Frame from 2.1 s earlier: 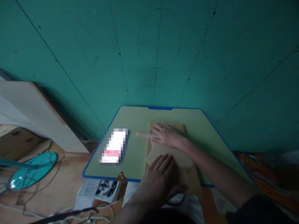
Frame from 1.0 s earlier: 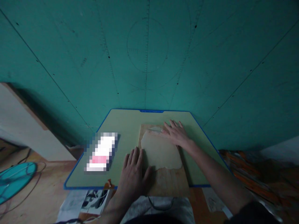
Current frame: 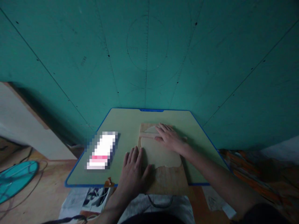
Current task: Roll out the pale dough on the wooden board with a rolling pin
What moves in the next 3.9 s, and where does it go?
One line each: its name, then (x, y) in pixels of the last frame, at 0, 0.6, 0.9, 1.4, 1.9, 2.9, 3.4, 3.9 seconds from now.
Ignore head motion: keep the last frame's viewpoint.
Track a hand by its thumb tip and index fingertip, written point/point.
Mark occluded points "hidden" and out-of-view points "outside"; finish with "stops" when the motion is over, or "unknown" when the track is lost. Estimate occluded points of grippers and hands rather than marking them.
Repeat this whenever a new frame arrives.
wooden rolling pin: (163, 137) (162, 136) (161, 130) (160, 128) (158, 128) (161, 146) (159, 144) (156, 142)
left hand: (147, 165)/(143, 149) (147, 165)/(143, 149) (147, 164)/(143, 149) (147, 165)/(144, 149) (147, 165)/(143, 150) (152, 159)/(152, 145) (151, 148)/(148, 141) (165, 147)/(162, 141)
right hand: (154, 137)/(155, 128) (152, 138)/(154, 128) (153, 130)/(155, 124) (149, 124)/(156, 120) (149, 125)/(154, 124) (163, 154)/(158, 145) (167, 149)/(166, 140) (167, 144)/(165, 135)

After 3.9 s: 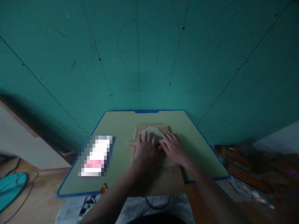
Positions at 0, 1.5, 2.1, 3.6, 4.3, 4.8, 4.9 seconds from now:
wooden rolling pin: (152, 143) (151, 134) (153, 149) (153, 147) (152, 138) (152, 145) (152, 145)
left hand: (160, 148)/(157, 141) (145, 130)/(145, 130) (148, 162)/(143, 146) (154, 153)/(144, 134) (153, 132)/(150, 128) (155, 144)/(148, 135) (155, 146)/(148, 136)
right hand: (163, 144)/(160, 135) (145, 139)/(145, 131) (166, 152)/(161, 143) (153, 154)/(155, 135) (147, 145)/(149, 132) (151, 149)/(152, 134) (153, 149)/(154, 136)

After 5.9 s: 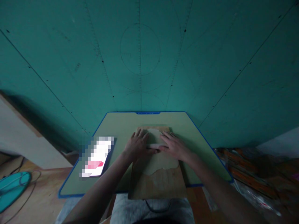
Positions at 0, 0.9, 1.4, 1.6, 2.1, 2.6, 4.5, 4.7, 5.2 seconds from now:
wooden rolling pin: (155, 146) (154, 147) (156, 159) (156, 155) (155, 142) (154, 137) (153, 139) (154, 137) (154, 133)
left hand: (156, 152)/(149, 135) (155, 150)/(148, 134) (157, 176)/(152, 155) (155, 163)/(151, 150) (151, 133)/(148, 133) (147, 130)/(144, 126) (150, 131)/(147, 130) (149, 129)/(145, 126) (148, 122)/(145, 120)
right hand: (157, 146)/(158, 137) (151, 145)/(152, 137) (163, 169)/(156, 155) (159, 162)/(156, 148) (152, 135)/(153, 131) (156, 127)/(156, 127) (157, 129)/(155, 129) (158, 125)/(155, 126) (158, 118)/(157, 120)

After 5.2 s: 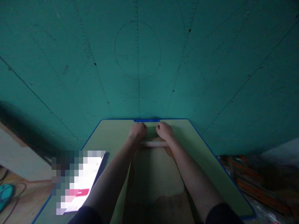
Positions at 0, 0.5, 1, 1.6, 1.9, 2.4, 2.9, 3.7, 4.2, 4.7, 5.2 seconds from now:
wooden rolling pin: (153, 144) (152, 142) (152, 141) (152, 144) (152, 146) (153, 154) (154, 173) (157, 192) (157, 194) (157, 188) (160, 192)
left hand: (146, 131)/(143, 128) (145, 128)/(142, 125) (145, 125)/(141, 123) (146, 128)/(142, 126) (146, 133)/(142, 131) (145, 145)/(142, 147) (147, 178)/(146, 165) (148, 221)/(144, 191) outside/(143, 193) (145, 211)/(145, 186) (143, 211)/(146, 187)
right hand: (158, 127)/(156, 128) (157, 124)/(157, 126) (157, 122)/(157, 124) (157, 125)/(156, 128) (157, 129)/(156, 130) (160, 144)/(159, 141) (161, 174)/(159, 162) (172, 211)/(165, 187) (173, 222)/(168, 193) (165, 197)/(167, 177) (183, 179)/(185, 174)

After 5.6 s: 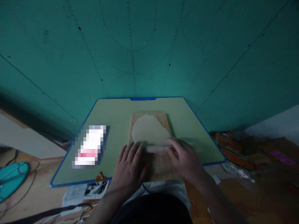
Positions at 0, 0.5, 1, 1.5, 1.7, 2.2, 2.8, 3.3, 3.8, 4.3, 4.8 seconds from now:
wooden rolling pin: (155, 149) (152, 136) (151, 127) (151, 127) (151, 129) (151, 130) (151, 125) (152, 123) (151, 128) (151, 135) (152, 136)
left hand: (145, 162)/(144, 145) (150, 138)/(143, 126) (145, 117)/(141, 116) (142, 117)/(139, 116) (143, 124)/(142, 120) (144, 127)/(144, 122) (143, 112)/(139, 111) (141, 107)/(140, 109) (143, 118)/(140, 115) (145, 133)/(143, 128) (150, 137)/(151, 130)
right hand: (169, 146)/(162, 142) (155, 128)/(156, 124) (156, 111)/(156, 113) (157, 113)/(156, 113) (158, 116)/(157, 117) (157, 119)/(156, 121) (156, 110)/(156, 112) (158, 106)/(156, 108) (157, 112)/(155, 114) (156, 129)/(155, 130) (152, 133)/(151, 125)

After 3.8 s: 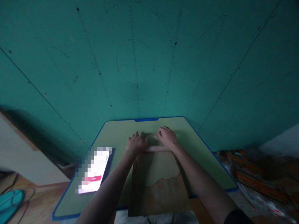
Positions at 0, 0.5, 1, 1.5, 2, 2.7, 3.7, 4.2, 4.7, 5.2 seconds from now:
wooden rolling pin: (155, 149) (154, 157) (155, 158) (154, 147) (155, 143) (155, 154) (155, 165) (154, 161) (151, 147) (151, 142)
left hand: (146, 139)/(144, 136) (148, 155)/(146, 149) (153, 160)/(154, 151) (150, 140)/(148, 136) (149, 134)/(146, 131) (151, 150)/(150, 143) (154, 178)/(149, 162) (153, 168)/(149, 154) (149, 140)/(145, 138) (146, 133)/(143, 130)
right hand: (159, 132)/(158, 134) (160, 151)/(158, 152) (156, 155)/(154, 147) (156, 136)/(156, 136) (157, 129)/(156, 131) (158, 145)/(158, 141) (159, 174)/(158, 157) (158, 164)/(156, 152) (153, 136)/(154, 136) (156, 127)/(155, 130)

